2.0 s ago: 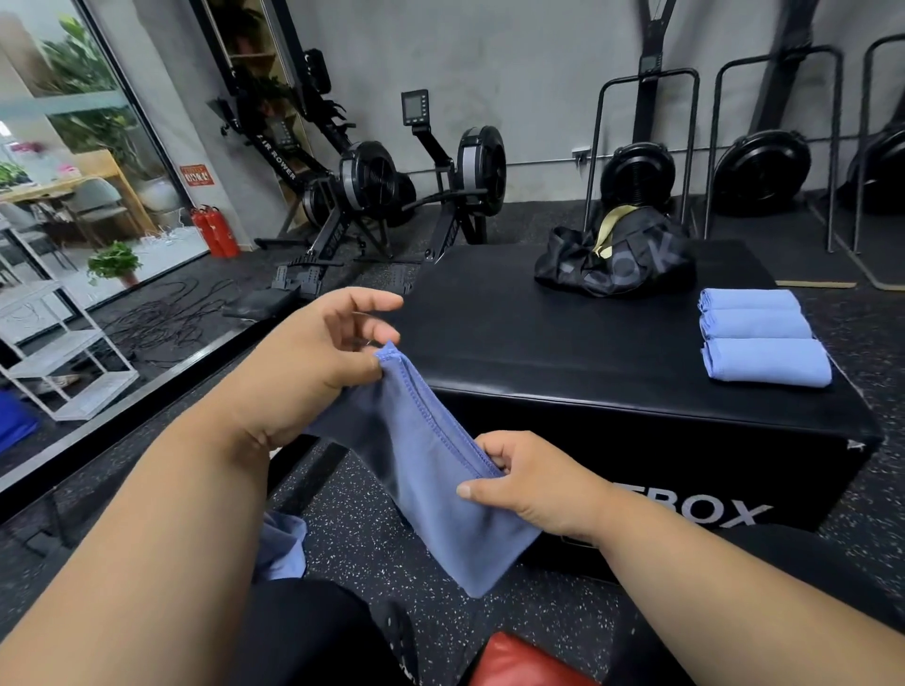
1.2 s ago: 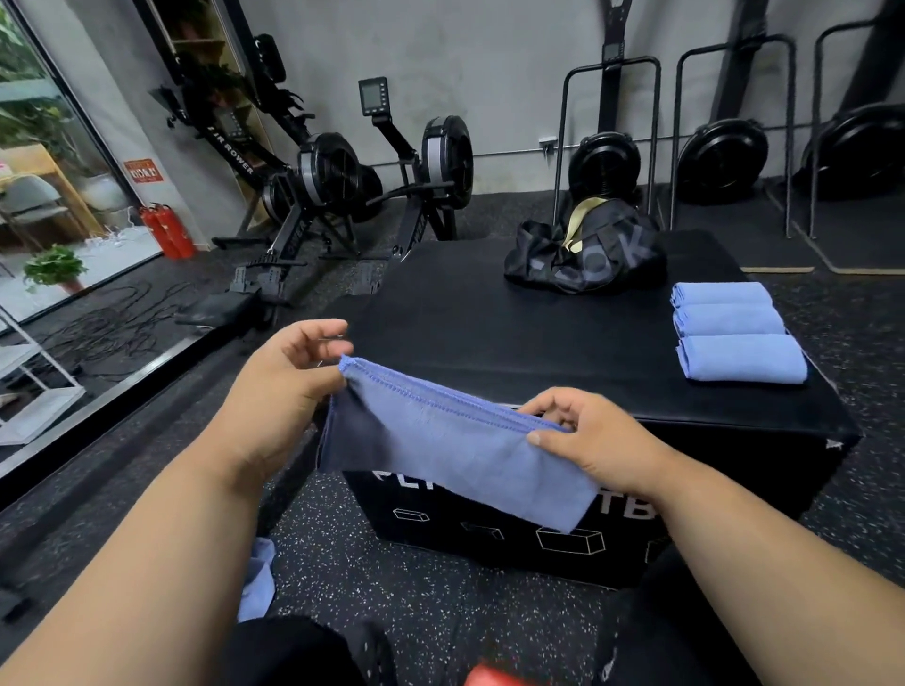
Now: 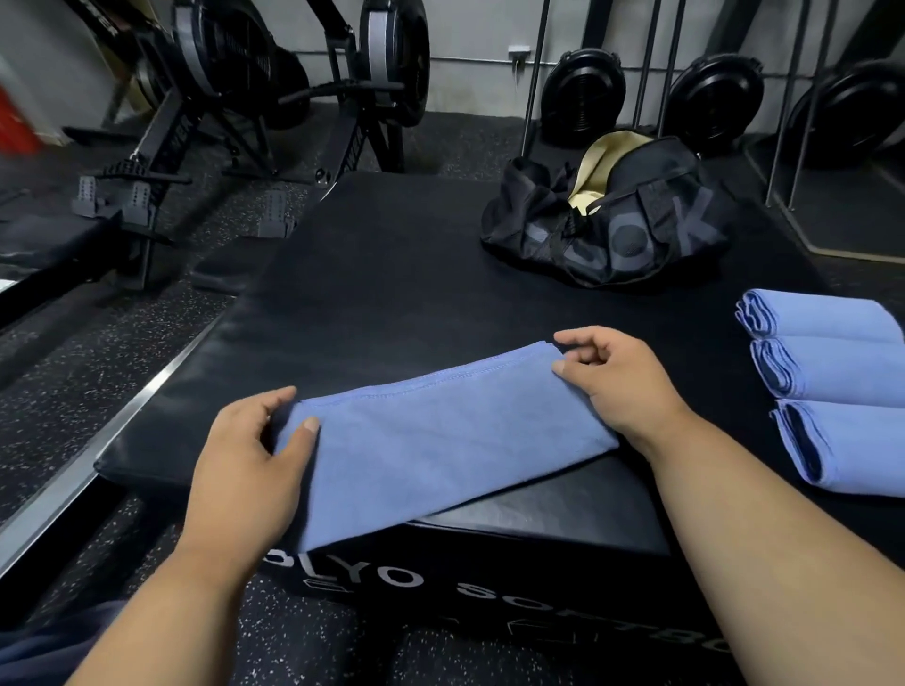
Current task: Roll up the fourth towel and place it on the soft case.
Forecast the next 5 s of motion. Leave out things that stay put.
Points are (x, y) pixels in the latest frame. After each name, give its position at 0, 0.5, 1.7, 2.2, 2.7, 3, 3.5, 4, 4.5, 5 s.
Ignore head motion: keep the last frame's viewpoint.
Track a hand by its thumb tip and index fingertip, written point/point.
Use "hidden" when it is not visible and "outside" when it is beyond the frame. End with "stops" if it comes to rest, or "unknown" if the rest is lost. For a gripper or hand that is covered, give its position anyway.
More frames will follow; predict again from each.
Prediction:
blue microfiber towel: (445, 438) (438, 436) (420, 435) (428, 417) (420, 421) (415, 425) (408, 425) (406, 428) (400, 432) (410, 429)
left hand: (311, 422)/(295, 391) (298, 410)/(296, 422) (283, 411)/(286, 404) (397, 472)/(390, 412) (424, 493)/(382, 402) (403, 502)/(353, 408) (347, 449)/(305, 397) (348, 450)/(310, 387) (347, 444)/(306, 380) (279, 422)/(274, 414)
right hand: (556, 367)/(555, 340) (555, 336)/(556, 313) (524, 328)/(518, 314) (504, 347)/(511, 325) (428, 467)/(423, 400) (489, 408)/(486, 363) (462, 391)/(471, 340) (419, 370)/(424, 330) (397, 399)/(388, 360) (523, 353)/(536, 361)

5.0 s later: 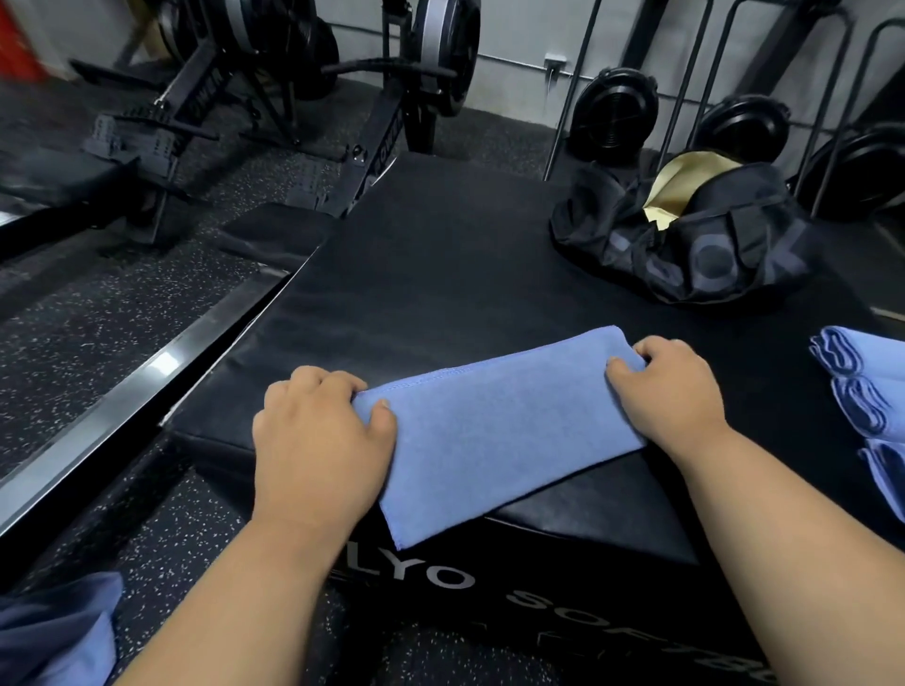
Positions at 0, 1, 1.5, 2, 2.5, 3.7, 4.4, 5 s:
blue microfiber towel: (502, 427) (499, 380) (514, 382) (533, 387) (576, 444) (575, 422) stops
left hand: (375, 405)/(363, 395) (423, 425)/(424, 404) (419, 445)/(428, 403) (459, 524)/(451, 440) (504, 528)/(509, 529) (507, 423)/(479, 459) (598, 518)/(580, 448) (552, 522)/(537, 423)
right hand: (618, 362)/(629, 372) (532, 366)/(532, 331) (491, 552)/(479, 464) (540, 486)/(519, 483) (652, 500)/(650, 532) (625, 456)/(636, 456) (622, 463)/(638, 453) (602, 541)/(580, 466)

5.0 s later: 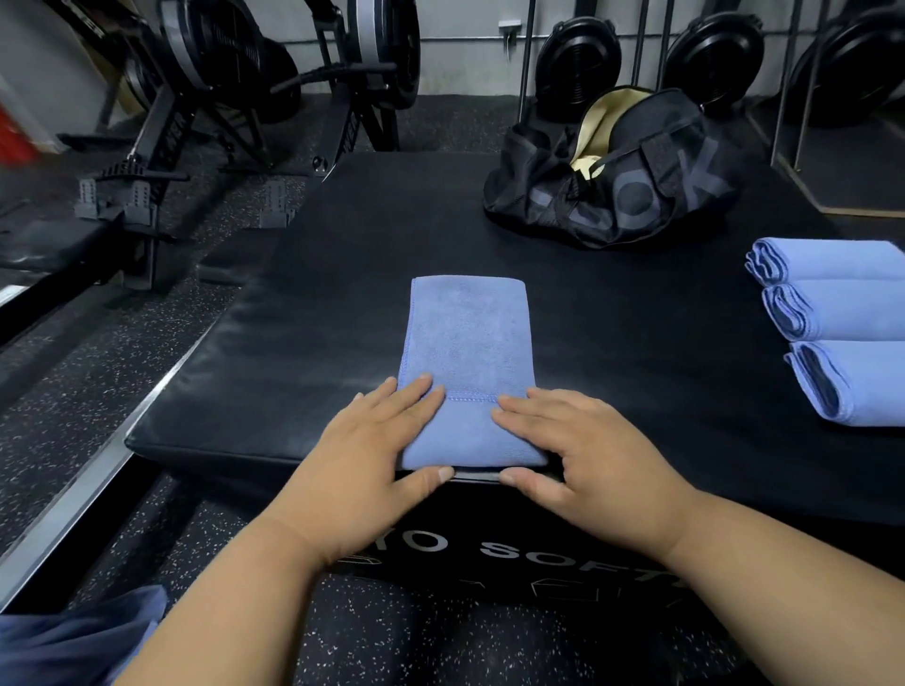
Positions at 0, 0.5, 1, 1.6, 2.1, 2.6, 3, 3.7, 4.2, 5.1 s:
blue microfiber towel: (468, 373) (459, 381) (464, 391) (457, 382) (459, 378) (460, 383) (452, 391) (450, 407) (449, 412) (447, 403)
left hand: (450, 465)/(443, 381) (425, 455)/(444, 436) (407, 401)/(406, 397) (405, 407)/(392, 363) (466, 424)/(464, 376) (461, 455)/(446, 373) (432, 448)/(432, 401) (391, 381)/(390, 393) (393, 386)/(396, 393) (467, 444)/(444, 370)
right hand: (504, 476)/(493, 415) (511, 453)/(503, 400) (512, 407)/(519, 374) (506, 395)/(489, 364) (509, 402)/(484, 354) (490, 455)/(479, 371) (504, 445)/(486, 385) (505, 367)/(500, 345) (498, 366)/(487, 341) (474, 385)/(456, 343)

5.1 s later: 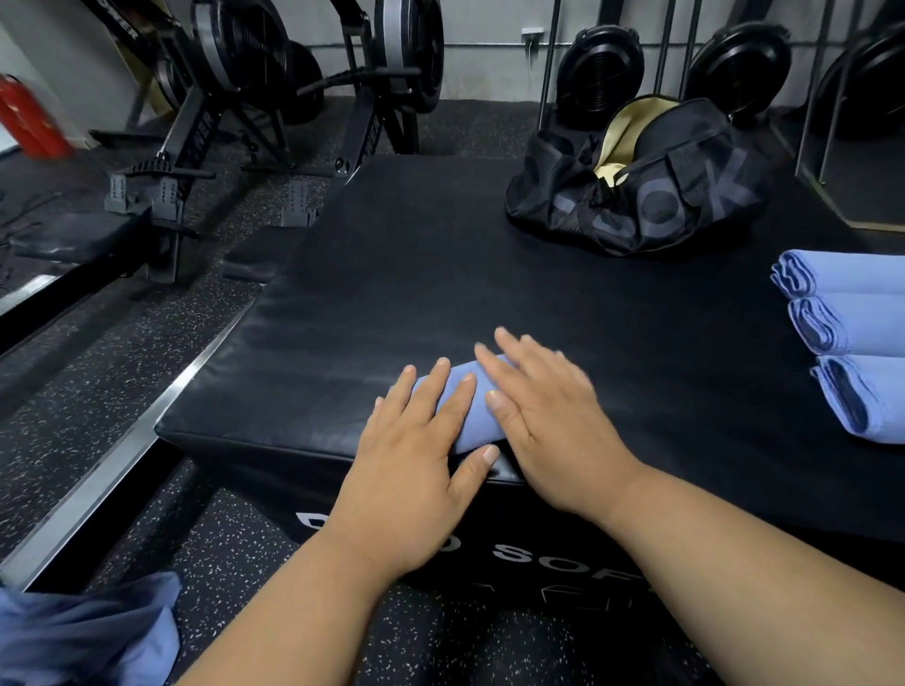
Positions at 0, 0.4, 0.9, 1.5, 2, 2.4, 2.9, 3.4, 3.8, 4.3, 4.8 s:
blue microfiber towel: (470, 403) (461, 410) (470, 409) (560, 409) (673, 397) (733, 364) (762, 338) (769, 336) (787, 245) outside outside
left hand: (490, 444)/(467, 371) (422, 410)/(413, 371) (410, 410)/(394, 452) (493, 398)/(475, 370) (642, 425)/(610, 362) (714, 408)/(672, 343) (697, 312)/(689, 321) (724, 321)/(717, 325) (757, 236)/(719, 231) (842, 271)/(850, 270) (858, 273)/(855, 282)
right hand: (497, 385)/(480, 344) (503, 387)/(488, 347) (509, 395)/(517, 339) (611, 397)/(605, 359) (727, 384)/(707, 361) (779, 393)/(747, 361) (813, 399)/(765, 339) (817, 404)/(762, 348) (869, 353)/(899, 282) outside outside

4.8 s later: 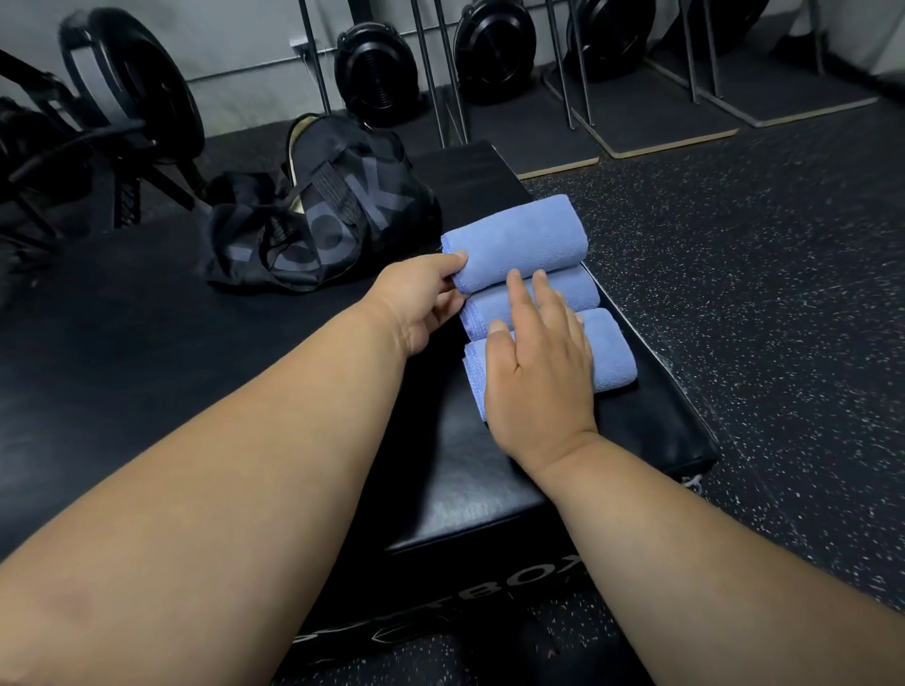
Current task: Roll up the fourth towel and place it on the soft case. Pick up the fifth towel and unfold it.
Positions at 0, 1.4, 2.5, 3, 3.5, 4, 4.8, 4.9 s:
left hand: (465, 261)/(467, 268) outside outside outside outside outside unknown
right hand: (501, 322)/(516, 275) outside outside outside outside outside outside outside

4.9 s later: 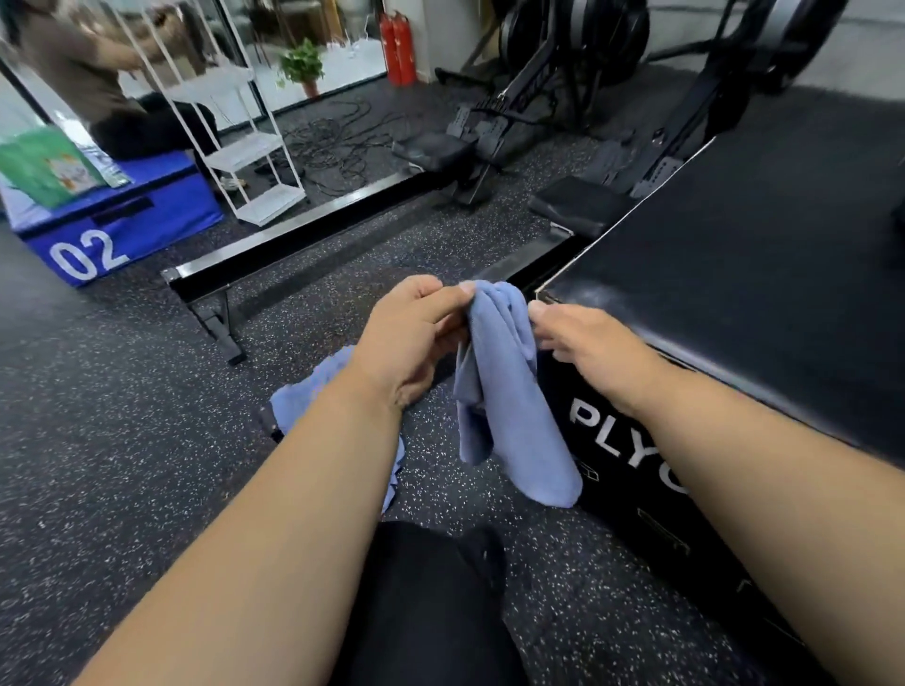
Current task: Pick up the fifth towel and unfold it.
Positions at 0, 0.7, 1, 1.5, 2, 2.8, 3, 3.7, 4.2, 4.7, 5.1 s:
blue towel with Yoga Fitness logo: (509, 385) (837, 480) outside (798, 530) outside outside outside (865, 373) (885, 375) outside outside
left hand: (474, 293)/(437, 301) (608, 453)/(605, 452) (728, 548)/(713, 541) (604, 409)/(581, 324) (818, 500)/outside outside outside (736, 448)/(813, 413) (789, 357)/(755, 377) (843, 344)/(826, 369) (812, 325)/(789, 349)
right hand: (528, 309)/(515, 338) outside unknown

